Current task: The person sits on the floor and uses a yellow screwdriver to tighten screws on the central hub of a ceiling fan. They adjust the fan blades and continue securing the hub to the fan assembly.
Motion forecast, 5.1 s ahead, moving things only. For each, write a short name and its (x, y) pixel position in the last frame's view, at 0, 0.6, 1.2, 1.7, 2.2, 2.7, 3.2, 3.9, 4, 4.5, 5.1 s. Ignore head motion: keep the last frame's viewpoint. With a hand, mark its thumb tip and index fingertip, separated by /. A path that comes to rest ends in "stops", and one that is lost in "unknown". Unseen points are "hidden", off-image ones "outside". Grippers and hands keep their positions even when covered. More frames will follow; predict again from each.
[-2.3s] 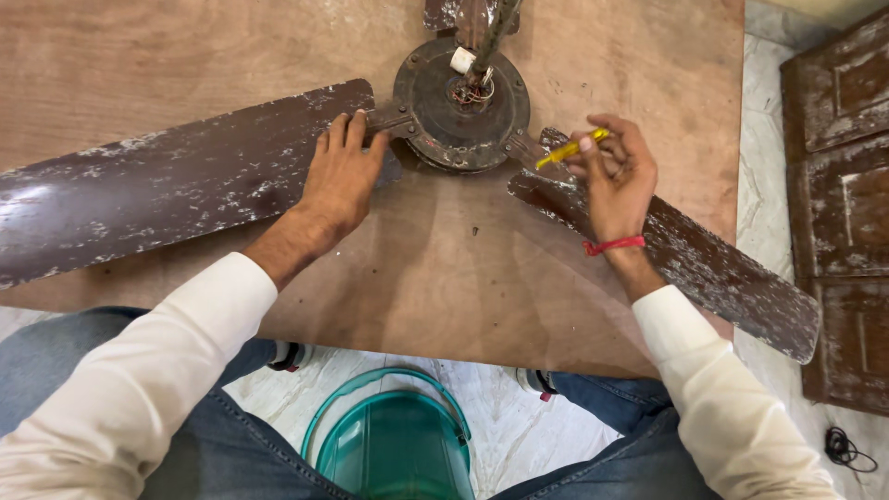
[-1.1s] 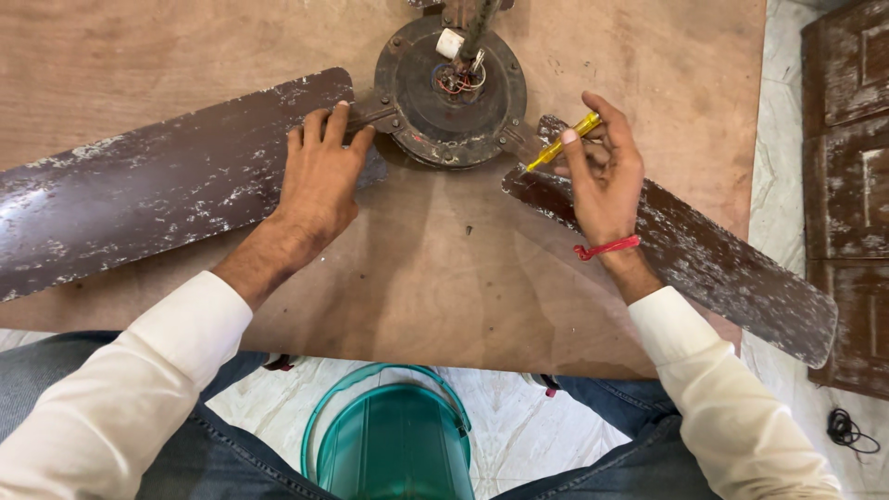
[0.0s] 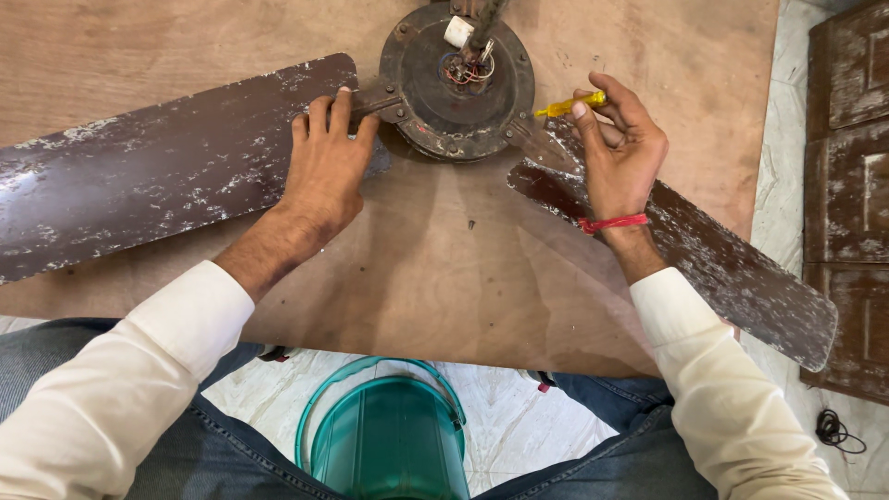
yellow screwdriver: (565, 107) (562, 105) (562, 104) (568, 100) (568, 97) (561, 91) (556, 87) (547, 97) (546, 96) (548, 103) (550, 112)
brown three-blade ceiling fan: (457, 81) (457, 80) (458, 81) (463, 78) (476, 74) (476, 76) (480, 77) (468, 70) stops
left hand: (336, 184)/(370, 116) (333, 182)/(368, 115) (337, 184)/(371, 115) (347, 180)/(376, 112) (346, 157)/(379, 100) (347, 168)/(386, 104) (349, 178)/(393, 111) (341, 161)/(379, 104) (341, 163)/(378, 106) (349, 150)/(390, 70) (347, 140)/(388, 69)
right hand: (577, 107)/(592, 73) (574, 107)/(593, 68) (572, 104)/(593, 68) (580, 87)/(590, 70) (573, 85)/(585, 74) (573, 79)/(589, 76) (559, 74)/(580, 58) (556, 90)/(582, 70) (557, 88)/(582, 70) (542, 97)/(560, 70) (558, 132)/(550, 117)

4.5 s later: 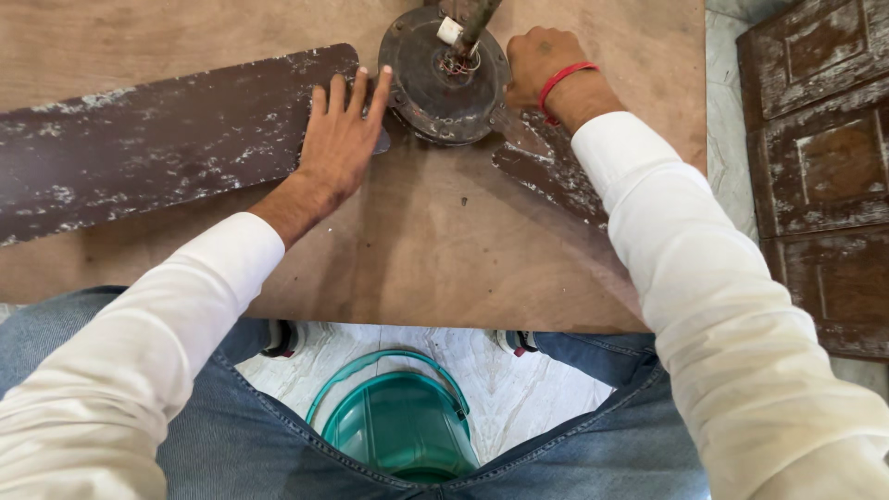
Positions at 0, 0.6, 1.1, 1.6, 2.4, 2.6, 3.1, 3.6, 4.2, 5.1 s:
yellow screwdriver: (517, 93) (520, 97) (548, 138) (540, 151) (546, 153) (547, 153) (540, 105) (554, 85) (538, 76) (517, 76)
left hand: (348, 145)/(382, 71) (345, 137)/(379, 71) (362, 181)/(342, 44) (352, 173)/(349, 50) (358, 181)/(366, 68) (358, 182)/(374, 75) (369, 179)/(379, 68) (419, 180)/(433, 107) (419, 177)/(435, 117) (408, 184)/(437, 125)
right hand: (512, 90)/(525, 68) (528, 113)/(520, 102) (540, 194)/(539, 144) (540, 194)/(537, 155) (546, 197)/(541, 157) (546, 198)/(541, 156) (550, 138)/(537, 116) (543, 89)/(538, 73) (536, 84)/(556, 43) (523, 87)/(527, 37)

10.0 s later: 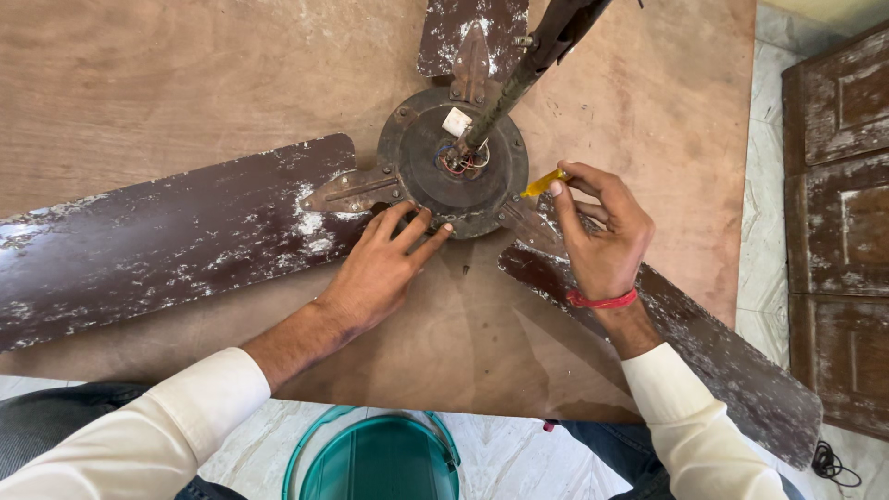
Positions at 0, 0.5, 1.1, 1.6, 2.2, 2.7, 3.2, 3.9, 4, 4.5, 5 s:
left hand: (397, 274)/(446, 225) (397, 275)/(446, 224) (419, 270)/(408, 178) (403, 277)/(405, 175) (389, 246)/(372, 156) (388, 260)/(374, 161) (387, 259)/(374, 160) (386, 259)/(394, 156) (385, 259)/(394, 156) (382, 252)/(406, 156) (383, 252)/(416, 162)

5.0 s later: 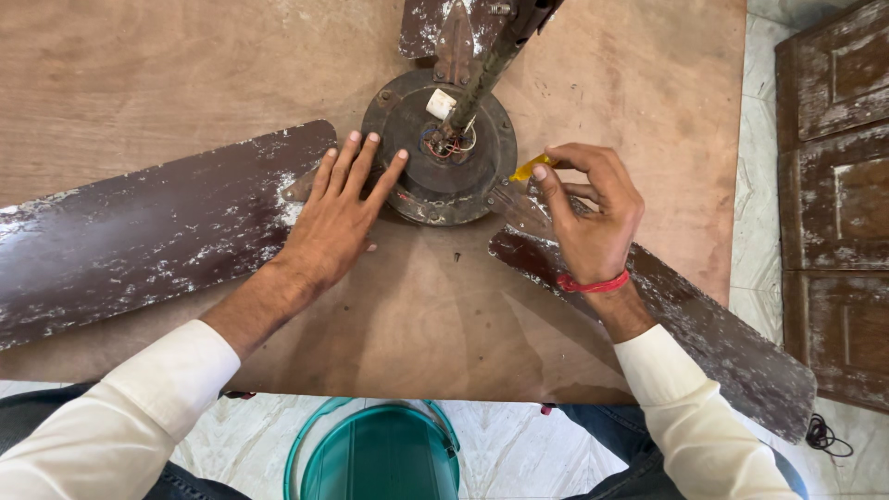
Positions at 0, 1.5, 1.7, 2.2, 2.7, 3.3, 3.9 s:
left hand: (372, 245)/(401, 153) (386, 252)/(426, 174) (386, 252)/(427, 173) (411, 225)/(401, 149) (397, 205)/(372, 138) stops

